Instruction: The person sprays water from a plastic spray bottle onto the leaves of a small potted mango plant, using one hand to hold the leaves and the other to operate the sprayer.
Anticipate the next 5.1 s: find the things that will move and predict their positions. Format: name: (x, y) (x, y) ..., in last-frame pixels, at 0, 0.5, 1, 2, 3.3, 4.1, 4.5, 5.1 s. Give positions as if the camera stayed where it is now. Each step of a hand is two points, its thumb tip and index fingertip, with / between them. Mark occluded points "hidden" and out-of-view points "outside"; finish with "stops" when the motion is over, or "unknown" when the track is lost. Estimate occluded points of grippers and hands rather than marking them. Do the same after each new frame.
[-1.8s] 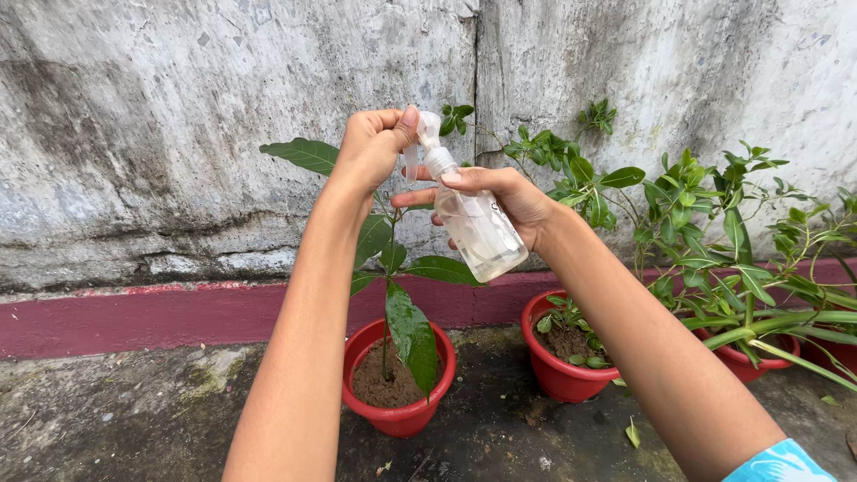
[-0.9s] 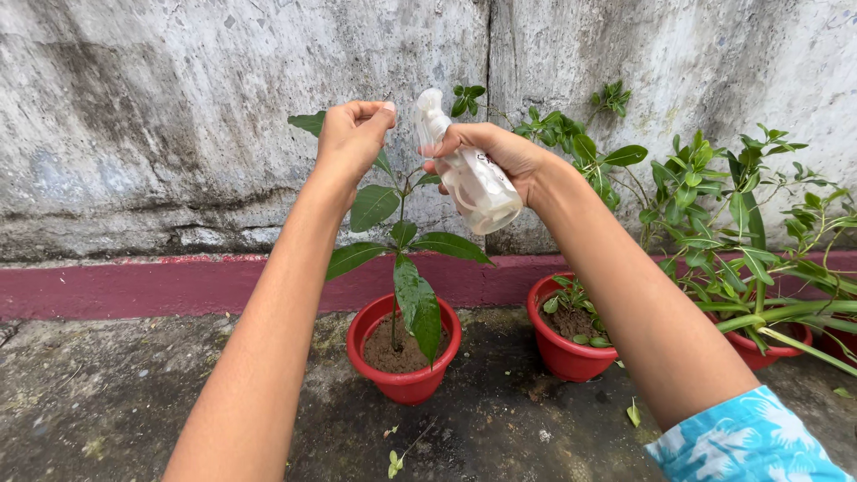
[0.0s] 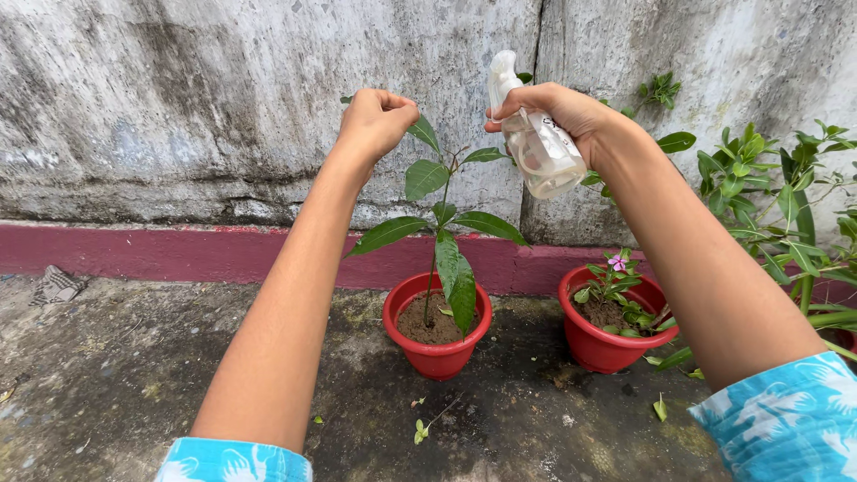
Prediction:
clear plastic spray bottle: (536, 138) (560, 189) (545, 212) (505, 200) (505, 191) stops
left hand: (414, 116)/(413, 114) (426, 155)/(416, 149) (430, 169)/(407, 160) (425, 197)/(414, 188) (416, 191)/(406, 186) stops
right hand: (503, 112)/(492, 118) (513, 147)/(509, 168) (506, 170)/(486, 178) (474, 129)/(459, 174) (478, 114)/(464, 166) (475, 115)/(463, 163) (475, 117)/(460, 173) (480, 109)/(465, 166)

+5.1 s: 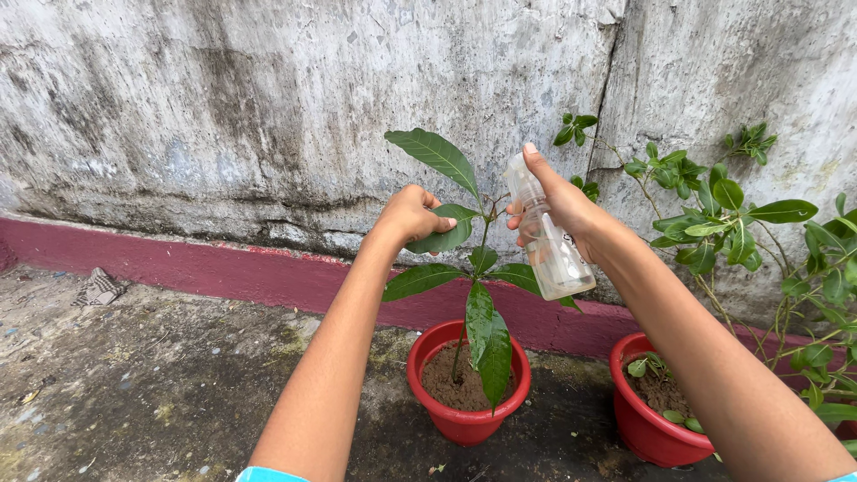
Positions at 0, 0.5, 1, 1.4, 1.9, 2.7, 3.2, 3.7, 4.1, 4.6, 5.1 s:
clear plastic spray bottle: (550, 240) (563, 237) (590, 231) (600, 225) (612, 222) (611, 230) (606, 231) (611, 231) (610, 229) stops
left hand: (453, 227)/(444, 224) (448, 219)/(438, 217) (446, 219)/(436, 216) (444, 217)/(436, 213) (444, 218)/(435, 213) (441, 221)/(434, 215) (443, 220)/(432, 212) (440, 219)/(430, 209) (442, 219)/(430, 210) (439, 218)/(430, 208) (431, 211)/(432, 207)
right hand: (531, 147)/(508, 209) (540, 146)/(517, 199) (557, 136)/(535, 205) (570, 127)/(543, 194) (580, 125)/(548, 192) (579, 136)/(556, 206) (580, 135)/(556, 206) (588, 134)/(557, 206) (592, 130)/(558, 199) (596, 128)/(562, 200) (598, 126)/(561, 196)

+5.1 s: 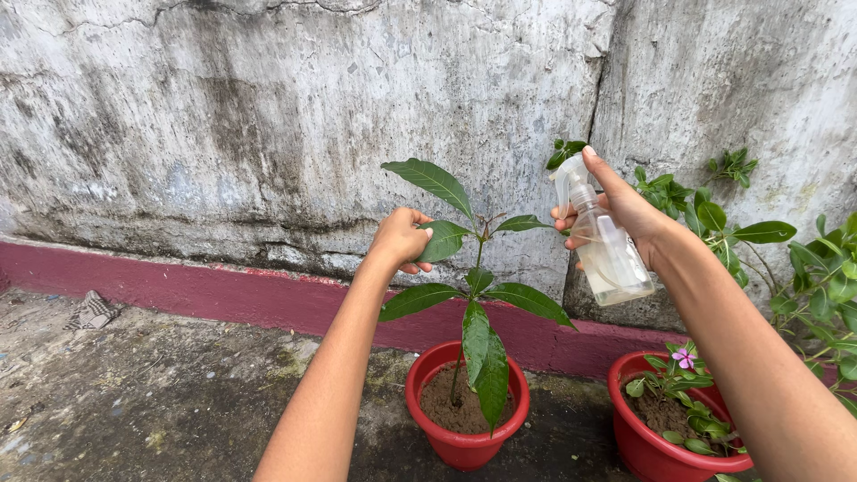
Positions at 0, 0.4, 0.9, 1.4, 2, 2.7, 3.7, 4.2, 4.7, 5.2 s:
right hand: (588, 150)/(554, 216) (584, 151)/(554, 212) (587, 153)/(552, 208) (582, 154)/(552, 219) (586, 153)/(549, 218) (582, 152)/(548, 212) (596, 143)/(553, 208) (594, 143)/(549, 208) (595, 138)/(547, 203) (587, 144)/(541, 204)

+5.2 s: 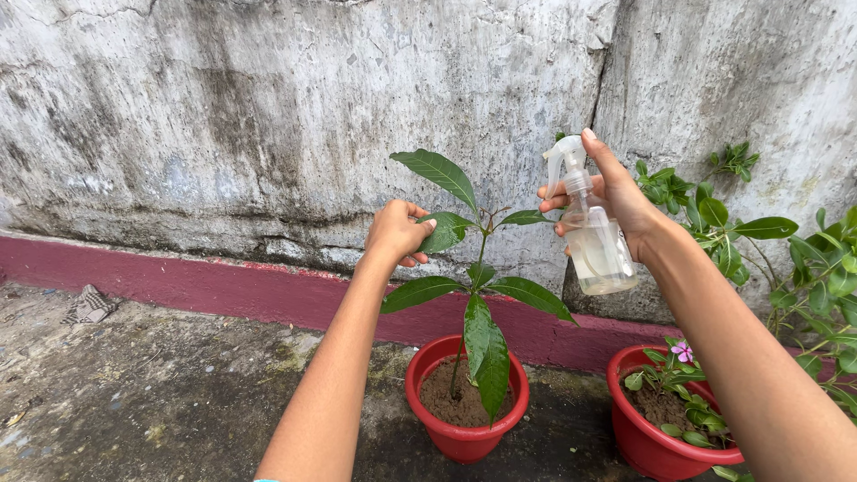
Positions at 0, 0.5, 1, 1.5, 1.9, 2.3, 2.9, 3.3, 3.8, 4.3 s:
clear plastic spray bottle: (592, 229) (591, 229) (589, 229) (586, 233) (584, 232) (584, 231) (581, 228) (576, 231) (572, 233) (567, 232)
left hand: (431, 225)/(424, 219) (431, 225)/(424, 219) (437, 221)/(428, 218) (441, 216)/(433, 215) (438, 211)/(434, 211) (436, 209)/(434, 211) (441, 210)/(437, 215) stops
right hand: (590, 136)/(543, 198) (586, 136)/(538, 196) (582, 136)/(536, 197) (574, 140)/(535, 196) (572, 141)/(535, 193) (573, 136)/(538, 193) (571, 136)/(532, 188) (564, 139)/(533, 185) (553, 144)/(528, 202) (545, 144)/(520, 195)

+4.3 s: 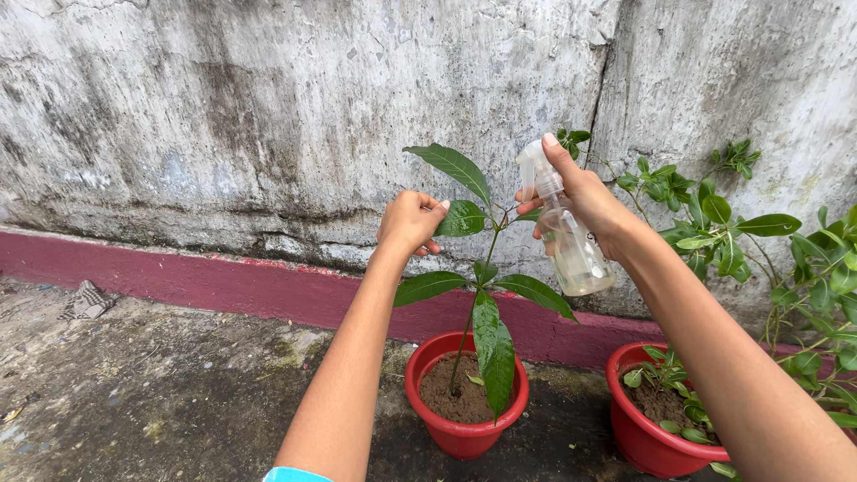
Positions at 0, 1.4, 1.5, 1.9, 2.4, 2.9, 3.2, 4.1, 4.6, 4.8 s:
right hand: (548, 141)/(522, 192) (545, 145)/(527, 200) (544, 147)/(521, 204) (545, 144)/(520, 199) (542, 148)/(518, 207) (541, 153)/(524, 212) (543, 150)/(526, 210) (533, 152)/(518, 210) (545, 145)/(520, 189) (547, 142)/(522, 184)

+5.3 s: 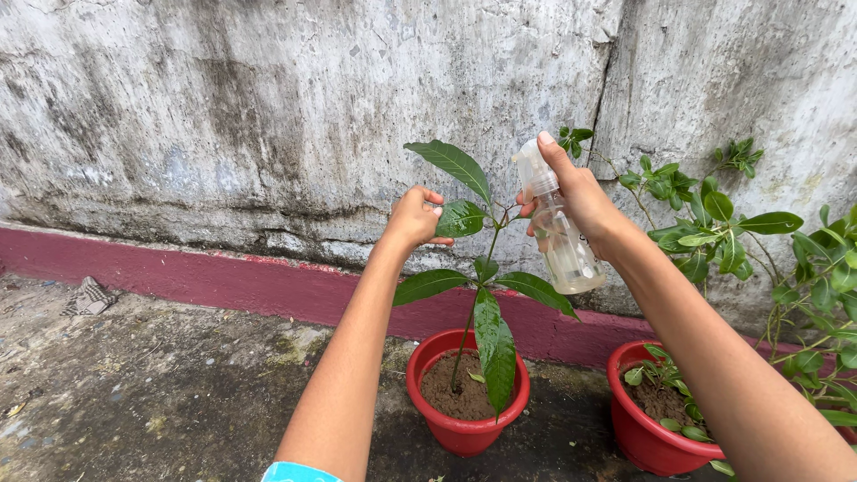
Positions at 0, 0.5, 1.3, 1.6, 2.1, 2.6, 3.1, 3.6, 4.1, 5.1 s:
left hand: (441, 210)/(441, 203) (444, 210)/(454, 209) (454, 228)/(460, 201) (456, 224)/(452, 201) (459, 215)/(447, 200) (455, 205)/(449, 199) (455, 200)/(449, 198) (451, 196)/(450, 200) stops
right hand: (545, 137)/(522, 198) (537, 144)/(516, 202) (539, 147)/(517, 193) (540, 141)/(517, 197) (544, 138)/(522, 200) (537, 146)/(521, 207) (537, 148)/(522, 210) (534, 155)/(519, 212) (532, 158)/(517, 215) (526, 159)/(520, 217)

